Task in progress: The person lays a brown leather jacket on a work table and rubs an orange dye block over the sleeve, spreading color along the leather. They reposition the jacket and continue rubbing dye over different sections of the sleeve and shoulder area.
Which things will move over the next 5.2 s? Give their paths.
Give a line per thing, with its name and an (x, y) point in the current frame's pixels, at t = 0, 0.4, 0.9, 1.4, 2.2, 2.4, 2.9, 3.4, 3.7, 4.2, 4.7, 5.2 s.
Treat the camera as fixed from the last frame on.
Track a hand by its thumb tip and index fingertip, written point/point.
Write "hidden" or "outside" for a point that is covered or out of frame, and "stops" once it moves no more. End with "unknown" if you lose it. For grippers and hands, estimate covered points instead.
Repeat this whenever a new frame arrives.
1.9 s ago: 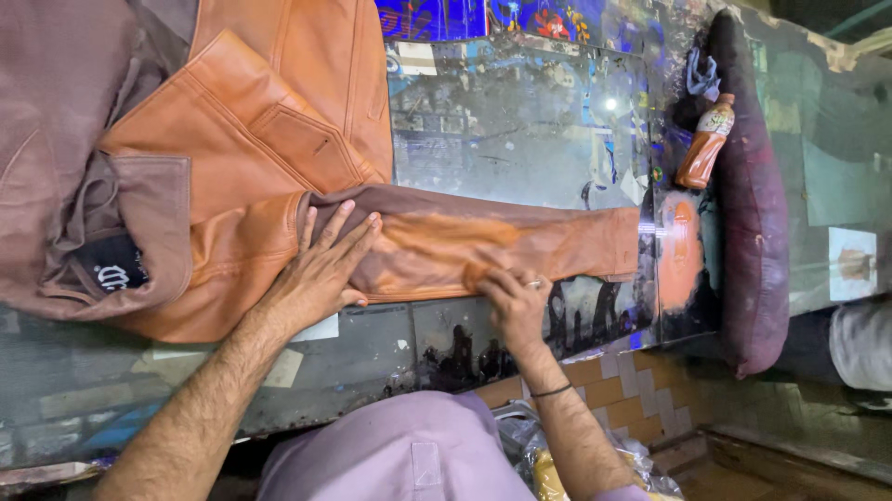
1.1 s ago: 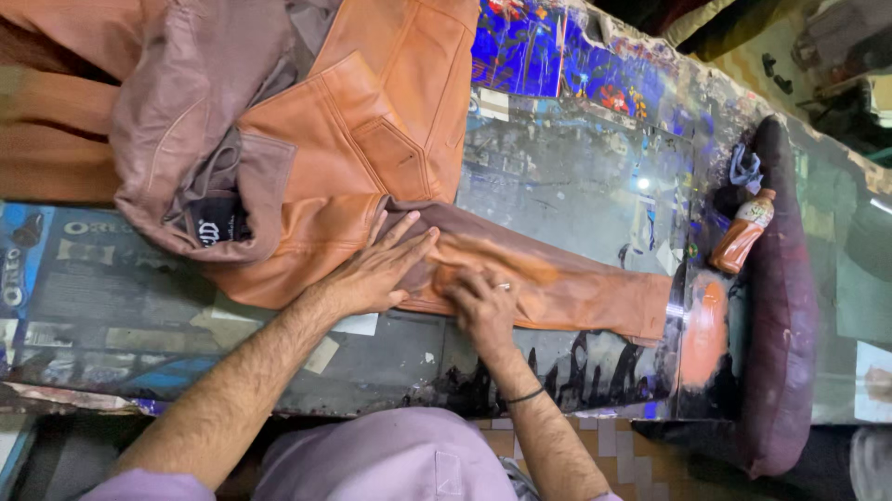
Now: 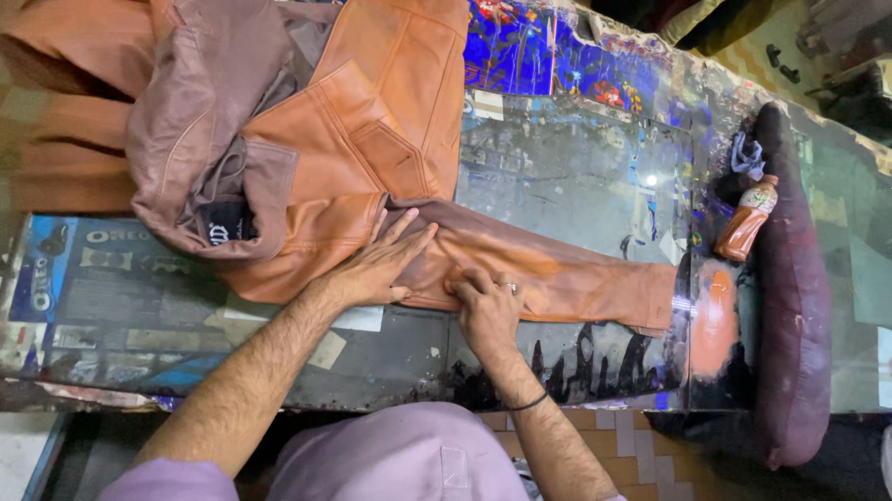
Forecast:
orange dye sponge block: (457, 283) (425, 285) (489, 308) (479, 277) (476, 309) (543, 319) (555, 305) (569, 291) (557, 271) (511, 266) (456, 259) (480, 240)
right hand: (459, 302)/(445, 290) (444, 302)/(428, 286) (501, 330)/(488, 315) (473, 299)/(459, 285) (484, 333)/(468, 315) (535, 327)/(538, 315) (540, 306)/(541, 301) (565, 298)/(561, 292) (557, 281)/(550, 274) (513, 280)/(507, 274) (472, 281)/(455, 268) (488, 256)/(478, 246)

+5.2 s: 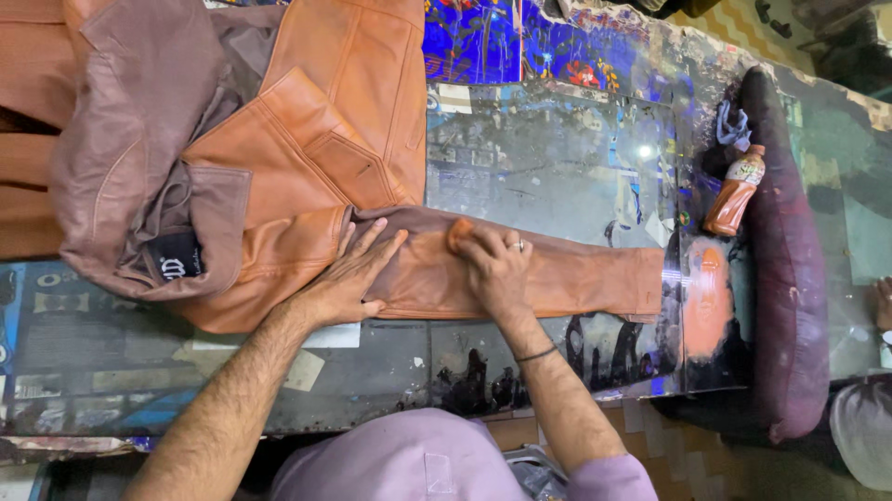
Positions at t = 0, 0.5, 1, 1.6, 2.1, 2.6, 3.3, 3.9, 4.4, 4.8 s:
orange dye sponge block: (463, 237) (551, 288) (429, 296) (465, 303) (529, 299) (491, 285) (688, 312) (686, 276) (681, 300) (651, 320)
left hand: (382, 311)/(404, 235) (376, 308)/(399, 234) (377, 308)/(398, 234) (379, 310)/(400, 234) (366, 307)/(386, 233) (343, 305)/(366, 231) (316, 326)/(300, 302) unknown
right hand: (473, 253)/(461, 243) (547, 302)/(538, 295) (454, 308)/(434, 298) (476, 329)/(458, 313) (533, 315)/(523, 306) (509, 296)/(494, 288) (668, 313)/(688, 302) (676, 288)/(686, 277) (675, 307)/(683, 296) (648, 326)/(654, 315)

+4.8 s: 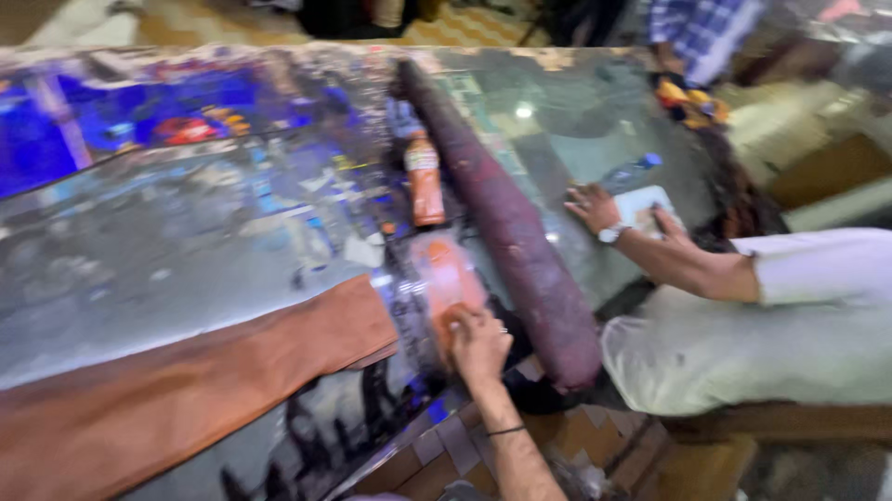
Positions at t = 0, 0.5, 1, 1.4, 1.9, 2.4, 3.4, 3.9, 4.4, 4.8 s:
orange dye sponge block: (454, 320) (404, 339) (333, 376) (312, 402) (312, 396) (310, 395) (289, 392) (252, 396) (239, 397) (241, 402)
right hand: (455, 328)/(455, 315) (419, 333)/(411, 319) (351, 371)/(343, 352) (329, 398)/(327, 370) (327, 388)/(326, 363) (325, 392)/(324, 364) (304, 385)/(300, 361) (263, 383)/(254, 360) (249, 382)/(240, 357) (250, 384)/(240, 359)

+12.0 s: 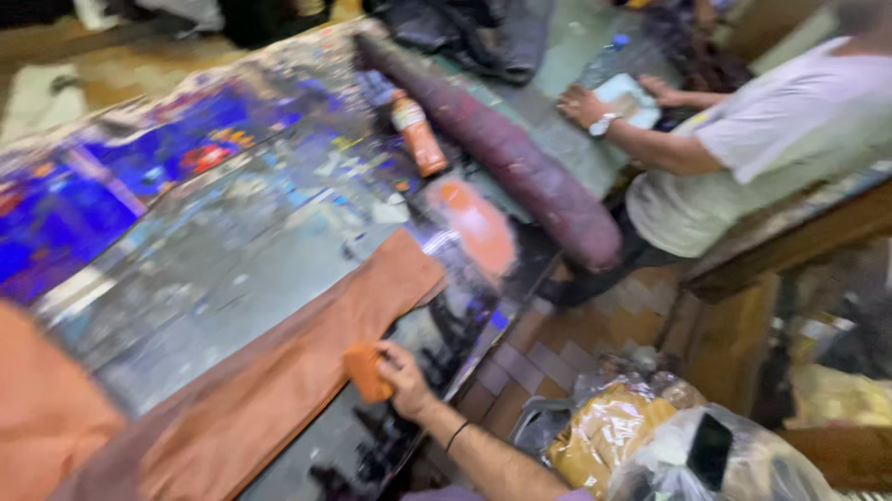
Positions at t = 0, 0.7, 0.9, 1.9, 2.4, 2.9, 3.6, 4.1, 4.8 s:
brown leather jacket: (153, 438) (153, 438) (74, 443) (94, 429) (94, 430) (90, 441) (80, 454) (94, 437) (89, 441)
orange dye sponge block: (368, 372) (426, 315) (434, 307) (408, 319) (300, 311) (277, 414) (191, 480) (213, 409) (217, 408)
left hand: (246, 465)/(235, 457) outside outside outside/(152, 495) outside/(121, 496) outside outside outside/(98, 489) outside/(87, 494)
right hand: (379, 364)/(370, 347) (443, 305)/(428, 290) (449, 296)/(434, 284) (428, 310)/(403, 298) (314, 295)/(286, 307) (289, 410)/(277, 385) (220, 485)/(190, 487) (233, 417)/(207, 418) (232, 422)/(210, 428)

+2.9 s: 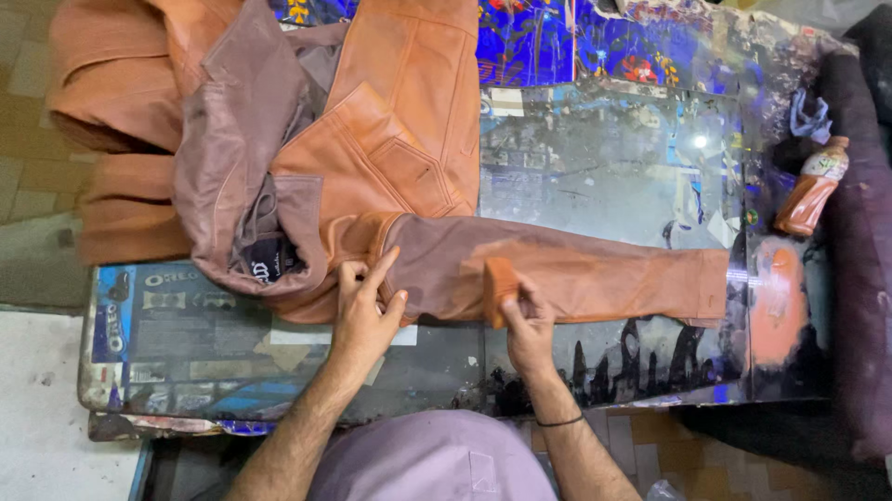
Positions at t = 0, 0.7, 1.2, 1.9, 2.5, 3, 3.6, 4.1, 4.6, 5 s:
brown leather jacket: (346, 186) (335, 189) (347, 186) (345, 186) (342, 186) (341, 182) (354, 188) (367, 185) (376, 188) (380, 189)
orange dye sponge block: (500, 291) (425, 278) (468, 248) (475, 251) (491, 266) (454, 232) (478, 257) (433, 251) (424, 258) (421, 286)
left hand: (403, 297)/(394, 249) (396, 307)/(381, 235) (403, 306)/(387, 233) (403, 304)/(387, 231) (384, 271)/(365, 236) (381, 265)/(355, 230) (393, 255)/(377, 245) (396, 253)/(396, 253) (397, 258)/(399, 257) (397, 262)/(397, 259)
right hand: (510, 297)/(518, 274) (434, 297)/(424, 282) (472, 264)/(463, 250) (473, 268)/(462, 259) (483, 287)/(486, 268) (442, 254)/(439, 239) (468, 279)/(474, 260) (444, 273)/(429, 260) (435, 273)/(423, 262) (434, 307)/(413, 296)

